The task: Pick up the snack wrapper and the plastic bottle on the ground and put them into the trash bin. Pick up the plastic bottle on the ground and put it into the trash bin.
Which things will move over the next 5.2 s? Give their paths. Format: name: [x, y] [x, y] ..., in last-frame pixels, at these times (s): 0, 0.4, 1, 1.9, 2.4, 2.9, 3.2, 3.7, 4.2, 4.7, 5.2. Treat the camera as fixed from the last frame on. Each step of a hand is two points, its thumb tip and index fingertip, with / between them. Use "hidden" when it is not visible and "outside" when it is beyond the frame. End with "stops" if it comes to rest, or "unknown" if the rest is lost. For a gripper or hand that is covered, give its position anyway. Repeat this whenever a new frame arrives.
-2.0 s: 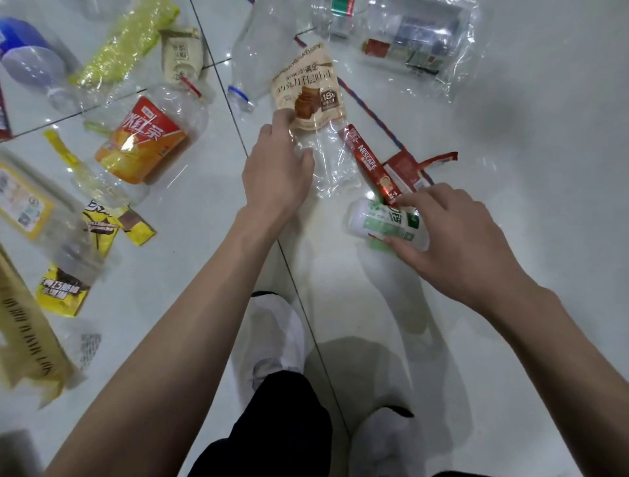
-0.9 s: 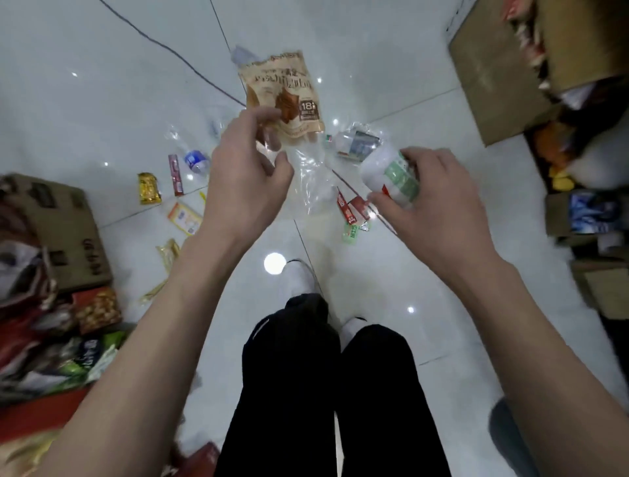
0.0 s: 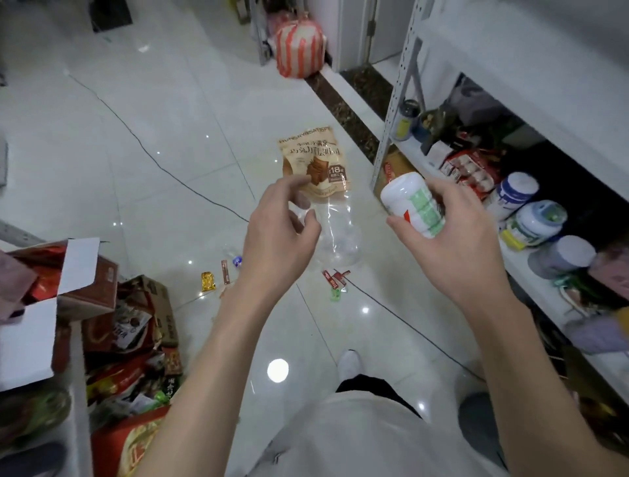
beige and clear snack wrapper: [324, 187] [402, 256] [612, 397] [538, 445] [515, 426] [515, 426] [515, 426] [515, 426] hidden hidden hidden
small white bottle with green label: [414, 206] [508, 308] outside outside [543, 452] [543, 452] [543, 452] [543, 452] hidden hidden hidden
left hand: [311, 212]/[311, 177] [395, 312]/[405, 274] outside [625, 474]/[623, 464] [600, 441]/[599, 434] outside outside outside outside [299, 469]/[290, 434] [251, 331]/[244, 320]
right hand: [394, 220]/[421, 187] [495, 358]/[542, 326] outside outside outside outside outside outside outside [394, 462]/[401, 421] [345, 304]/[349, 286]

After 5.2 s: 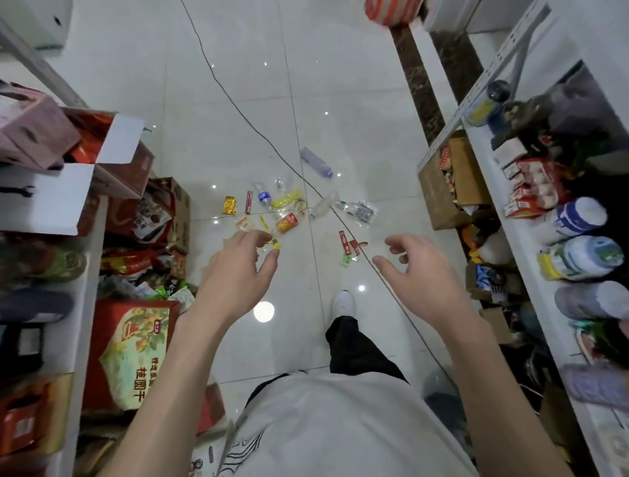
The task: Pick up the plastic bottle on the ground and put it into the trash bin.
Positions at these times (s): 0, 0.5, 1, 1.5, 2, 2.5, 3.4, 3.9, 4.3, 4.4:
iced tea bottle with red-orange label: [289, 221] [289, 221] [289, 221] [289, 221] [289, 217] [288, 211] [301, 76] [323, 83] [343, 160] [368, 178]
clear bottle with blue neck ring: [323, 206] [323, 206] [323, 206] [323, 206] [323, 206] [321, 208] [360, 79] [403, 114] [403, 231] [426, 259]
left hand: [276, 249]/[270, 238] [307, 159]/[300, 158] [293, 175]/[289, 173] [294, 221]/[287, 211] [292, 222]/[283, 213] [292, 216]/[282, 205] [313, 85]/[288, 54] [338, 103]/[307, 59] [348, 192]/[334, 136] [370, 213]/[360, 151]
right hand: [375, 255]/[384, 241] [375, 146]/[380, 138] [329, 173]/[332, 169] [317, 211]/[319, 206] [316, 216]/[314, 209] [308, 214]/[307, 210] [339, 61]/[344, 60] [384, 65]/[389, 72] [381, 188]/[396, 184] [408, 216]/[424, 209]

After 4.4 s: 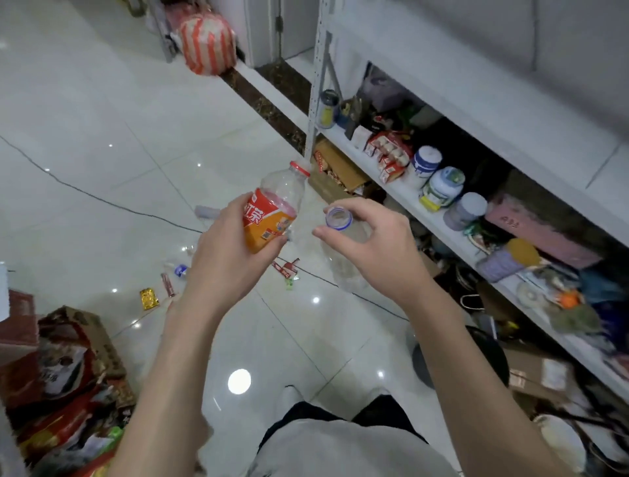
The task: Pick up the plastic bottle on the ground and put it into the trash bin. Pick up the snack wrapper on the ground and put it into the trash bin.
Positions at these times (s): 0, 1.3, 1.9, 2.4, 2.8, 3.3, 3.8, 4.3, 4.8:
iced tea bottle with red-orange label: [273, 209] [619, 381] [536, 333] [487, 342] [463, 346] [450, 370] stops
clear bottle with blue neck ring: [346, 246] outside [600, 404] [529, 377] [492, 379] [461, 361] stops
left hand: [289, 235]/[256, 193] outside [614, 363]/[591, 322] [538, 361]/[520, 334] [503, 350]/[488, 332] [522, 342]/[509, 326] outside/[608, 326] outside outside
right hand: [317, 225]/[324, 213] outside outside [594, 357]/[593, 356] [544, 359]/[542, 360] [557, 360]/[562, 356] outside outside outside

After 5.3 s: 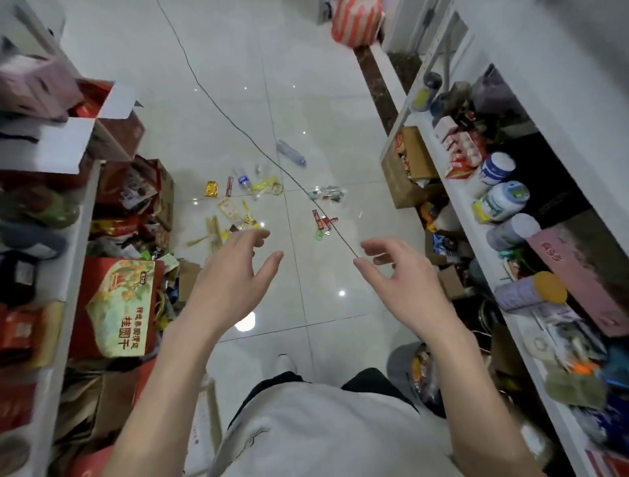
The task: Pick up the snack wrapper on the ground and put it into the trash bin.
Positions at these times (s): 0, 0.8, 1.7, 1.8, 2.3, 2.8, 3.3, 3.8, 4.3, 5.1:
red Nescafe stick wrapper: [318, 220] [318, 220] [318, 220] [318, 220] [318, 220] [320, 222] [313, 222] [314, 220] [315, 209] [354, 81]
torn red and white wrapper: [327, 223] [327, 223] [327, 223] [327, 223] [327, 223] [325, 220] [323, 222] [322, 223] [330, 207] [385, 67]
left hand: [280, 250]/[269, 230] [334, 101]/[323, 99] [319, 161]/[316, 159] [320, 173]/[317, 170] [317, 211]/[316, 207] [311, 218]/[313, 217] [306, 216]/[307, 215] [305, 215]/[306, 214] [306, 206]/[308, 204] [335, 78]/[339, 73]
right hand: [358, 259]/[360, 244] [370, 130]/[372, 127] [339, 174]/[342, 172] [339, 185]/[341, 183] [334, 211]/[336, 210] [326, 219]/[328, 215] [318, 224]/[324, 216] [319, 223]/[323, 218] [327, 207]/[330, 204] [376, 63]/[384, 58]

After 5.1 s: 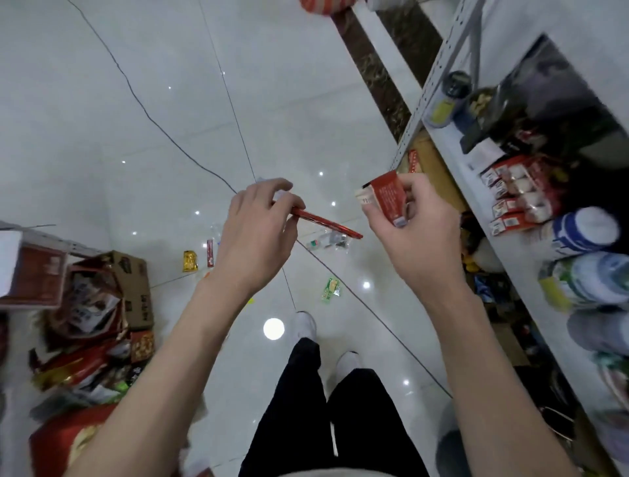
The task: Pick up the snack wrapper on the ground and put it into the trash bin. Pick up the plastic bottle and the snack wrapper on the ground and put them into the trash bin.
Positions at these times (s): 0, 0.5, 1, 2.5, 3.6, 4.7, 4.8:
red Nescafe stick wrapper: [326, 223] hidden hidden outside hidden hidden hidden
torn red and white wrapper: [385, 197] [592, 438] hidden outside hidden hidden hidden
left hand: [290, 218]/[295, 207] [285, 326]/[296, 302] outside outside outside outside outside
right hand: [365, 204]/[381, 193] [491, 373]/[536, 352] outside outside outside unknown

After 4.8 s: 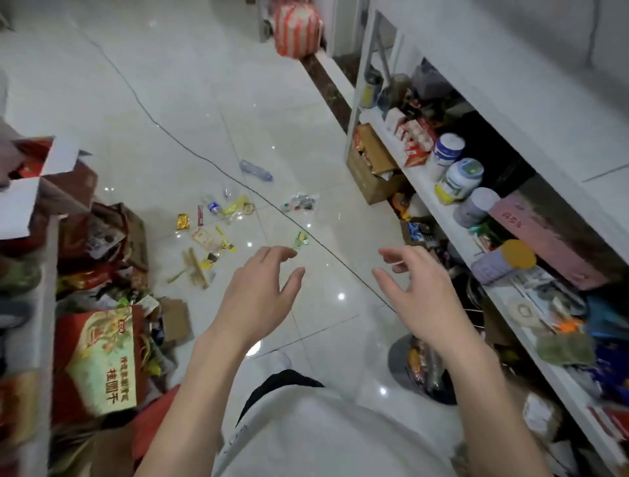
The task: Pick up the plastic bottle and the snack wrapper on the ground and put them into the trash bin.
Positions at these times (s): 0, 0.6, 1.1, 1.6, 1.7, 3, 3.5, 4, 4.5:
clear bottle with green neck label: [299, 204] [299, 204] [299, 204] [299, 204] [299, 204] [298, 203] [299, 202] [295, 188] [285, 108]
small green candy wrapper: [302, 238] [302, 238] [302, 238] [302, 238] [302, 238] [297, 239] [297, 241] [302, 217] [297, 136]
left hand: [301, 266]/[294, 251] [221, 182]/[219, 179] [257, 105]/[253, 105] [268, 159]/[265, 156] [269, 170]/[267, 167] [283, 212]/[285, 205] [285, 213]/[286, 206] [285, 200]/[282, 192] [267, 129]/[264, 119]
right hand: [377, 268]/[380, 249] [296, 178]/[301, 167] [301, 112]/[305, 106] [295, 170]/[298, 165] [297, 182]/[300, 177] [292, 244]/[295, 231] [294, 240]/[297, 237] [299, 215]/[300, 214] [292, 130]/[294, 129]

